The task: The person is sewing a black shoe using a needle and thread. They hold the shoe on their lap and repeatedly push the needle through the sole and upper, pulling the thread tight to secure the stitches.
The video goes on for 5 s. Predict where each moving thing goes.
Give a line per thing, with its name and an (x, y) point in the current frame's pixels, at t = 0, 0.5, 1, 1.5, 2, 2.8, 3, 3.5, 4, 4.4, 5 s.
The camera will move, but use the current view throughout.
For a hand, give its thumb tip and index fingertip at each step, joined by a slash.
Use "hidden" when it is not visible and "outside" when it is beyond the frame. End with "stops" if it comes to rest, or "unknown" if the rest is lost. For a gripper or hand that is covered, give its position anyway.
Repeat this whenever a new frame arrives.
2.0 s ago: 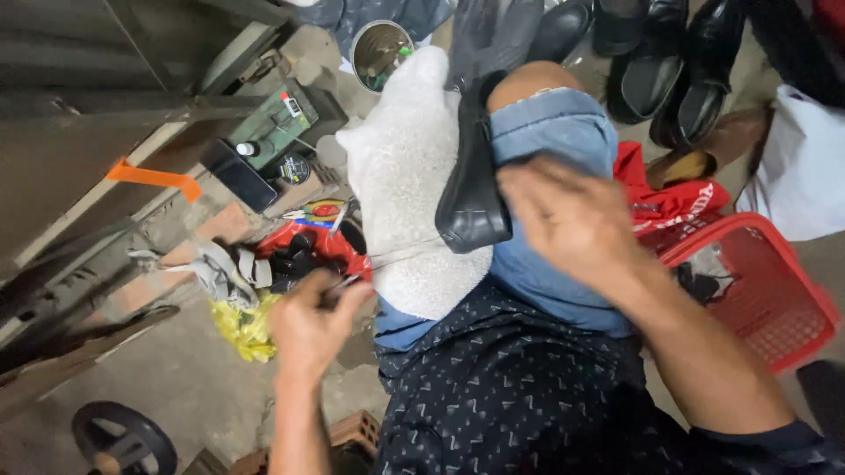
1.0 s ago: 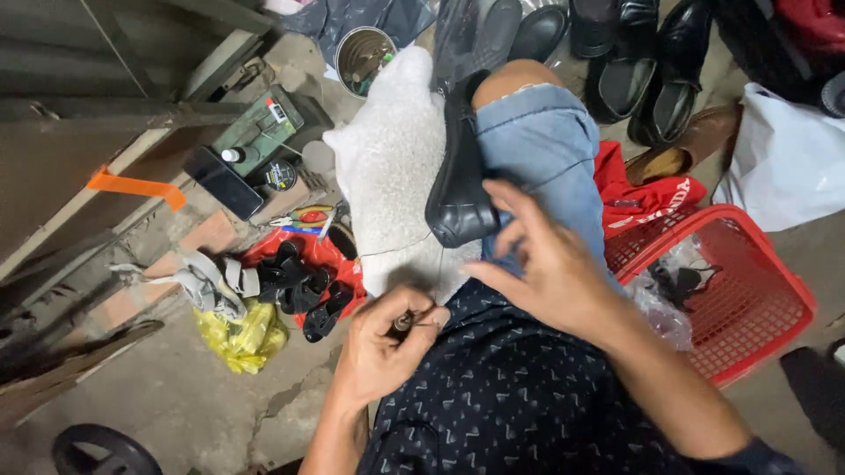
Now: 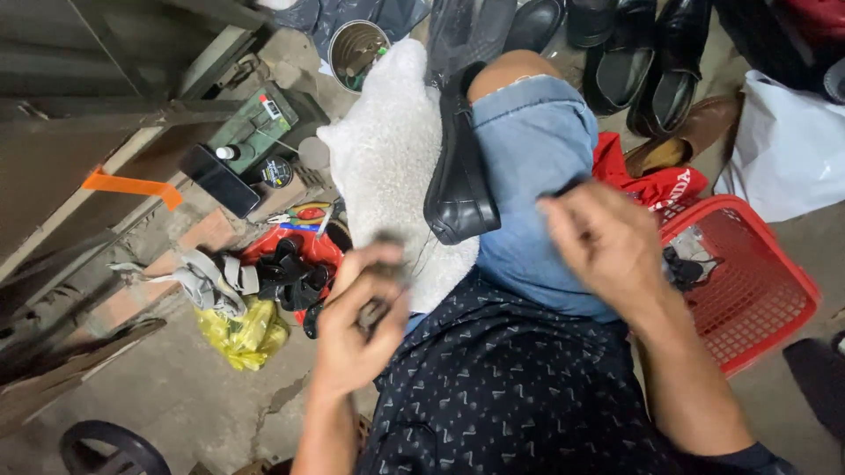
black leather shoe: (458, 174) (458, 174) (458, 174) (458, 174) (458, 174) (451, 147) (452, 145) (451, 142) (447, 157) (445, 153) (431, 178)
sewing awl needle: (372, 314) (289, 373) (406, 282) (454, 276) (424, 280) (300, 265) (406, 220) (422, 194) (418, 207) (397, 217) (364, 232)
black thread: (420, 253) (392, 263) (385, 232) (556, 193) (399, 203) (387, 208) (387, 208) (387, 208) (387, 208) (451, 210) (559, 213)
left hand: (403, 293)/(395, 301) (296, 370)/(292, 372) (432, 269)/(427, 255) (469, 264)/(476, 264) (447, 258)/(458, 251) (314, 286)/(301, 257) (391, 266)/(394, 233) (402, 235)/(420, 204) (403, 255)/(418, 201) (412, 242)/(423, 189) (334, 268)/(365, 230)
right hand: (551, 208)/(560, 225) (551, 192)/(560, 162) (597, 217)/(565, 250) (629, 108)/(624, 138) (534, 235)/(529, 195) (451, 199)/(439, 173) (448, 196)/(436, 170) (449, 193)/(436, 167) (445, 201)/(458, 201) (448, 194)/(440, 181) (600, 183)/(599, 212)

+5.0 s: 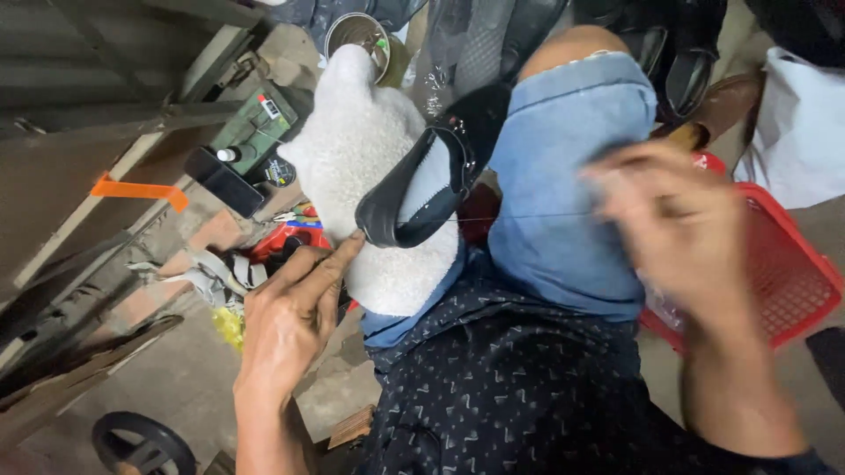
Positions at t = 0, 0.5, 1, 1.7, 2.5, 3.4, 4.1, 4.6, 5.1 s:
black leather shoe: (425, 178) (438, 174) (429, 176) (427, 175) (437, 166) (438, 171) (431, 173) (435, 175) (456, 166)
sewing awl needle: (357, 237) (360, 235) (364, 233) (350, 221) (335, 208) (332, 215) (368, 253) (321, 255) (358, 265)
black thread: (554, 215) (501, 224) (596, 226) (488, 207) (388, 189) (400, 192) (388, 194) (387, 199) (394, 193)
left hand: (327, 274)/(356, 236) (330, 269)/(360, 231) (354, 257)/(359, 233) (346, 221)/(369, 199) (372, 217)/(312, 220) (373, 197)/(372, 164) (402, 244)/(375, 269) (356, 234)/(349, 248) (408, 256)/(404, 268)
right hand: (597, 183)/(597, 212) (504, 227)/(505, 218) (448, 222)/(435, 208) (427, 207)/(410, 190) (471, 178)/(462, 167) (426, 223)/(438, 137) (410, 208)/(413, 142) (421, 215)/(418, 148) (528, 202)/(516, 187)

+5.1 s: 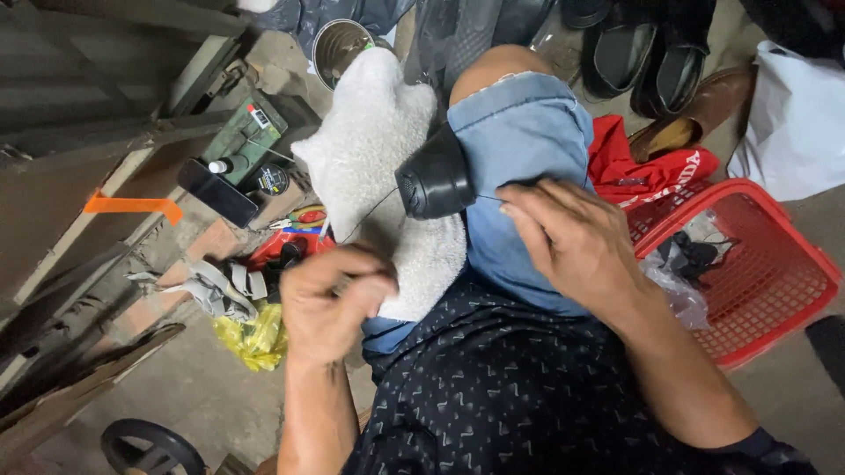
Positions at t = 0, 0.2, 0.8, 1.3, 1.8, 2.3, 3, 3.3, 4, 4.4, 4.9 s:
sewing awl needle: (341, 284) (349, 275) (369, 251) (384, 235) (382, 224) (202, 385) (345, 264) (373, 259) (382, 260) (369, 266) (398, 226)
black thread: (376, 208) (370, 213) (374, 214) (382, 199) (483, 181) (526, 156) (385, 217) (508, 200) (515, 181) (449, 205) (373, 232)
left hand: (390, 273)/(387, 284) (415, 267)/(418, 273) (418, 290)/(454, 238) (382, 235)/(359, 176) (392, 226)/(395, 204) (137, 376)/(168, 391) (367, 245)/(350, 212) (401, 231)/(416, 218) (410, 240)/(422, 226) (391, 244)/(392, 221) (380, 276)/(387, 238)
right hand: (510, 212)/(498, 197) (513, 196)/(497, 189) (518, 186)/(504, 184) (518, 188)/(509, 181) (517, 185)/(509, 182) (616, 137)/(604, 128) (484, 220)/(499, 217) (600, 162)/(589, 198) (580, 139)/(569, 150) (442, 227)/(433, 204) (431, 223)/(420, 198)

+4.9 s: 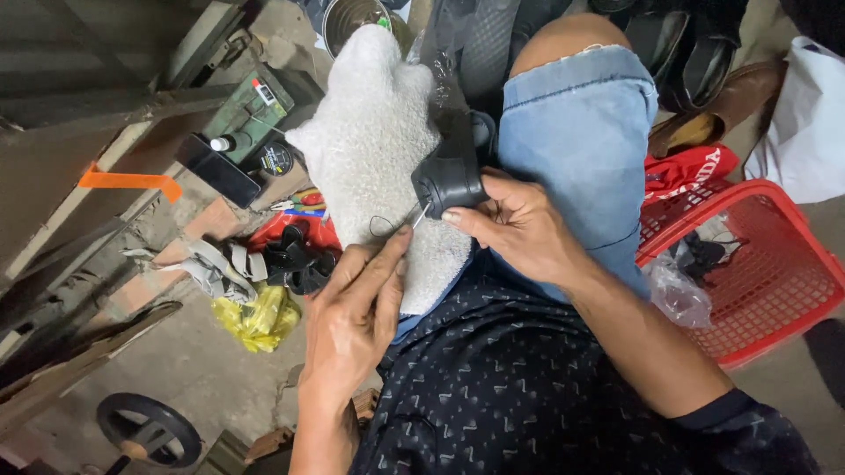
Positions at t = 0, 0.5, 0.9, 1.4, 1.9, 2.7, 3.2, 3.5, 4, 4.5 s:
black leather shoe: (452, 169) (454, 169) (456, 171) (457, 172) (455, 165) (424, 218) (416, 219) (417, 218) stops
sewing awl needle: (417, 220) (421, 223) (419, 225) (419, 220) hidden hidden hidden hidden hidden (375, 232)
black thread: (383, 224) (383, 224) (383, 224) (383, 224) (383, 224) (607, 220) (608, 227) (612, 228) (461, 221) (605, 225)
left hand: (396, 273)/(405, 233) (399, 272)/(412, 235) (395, 274)/(414, 236) (401, 274)/(415, 224) (402, 259)/(427, 203) (329, 286)/(367, 240) (333, 276)/(364, 232) (336, 274)/(366, 232) (340, 266)/(366, 228) (336, 262)/(370, 234)
right hand: (449, 217)/(438, 190) (449, 217)/(439, 190) (451, 216)/(442, 201) (452, 217)/(450, 211) (450, 209)/(454, 211) (685, 163)/(684, 186) (461, 231)/(461, 215) (454, 238)/(449, 214) (468, 243)/(457, 237) (422, 220)/(409, 207)

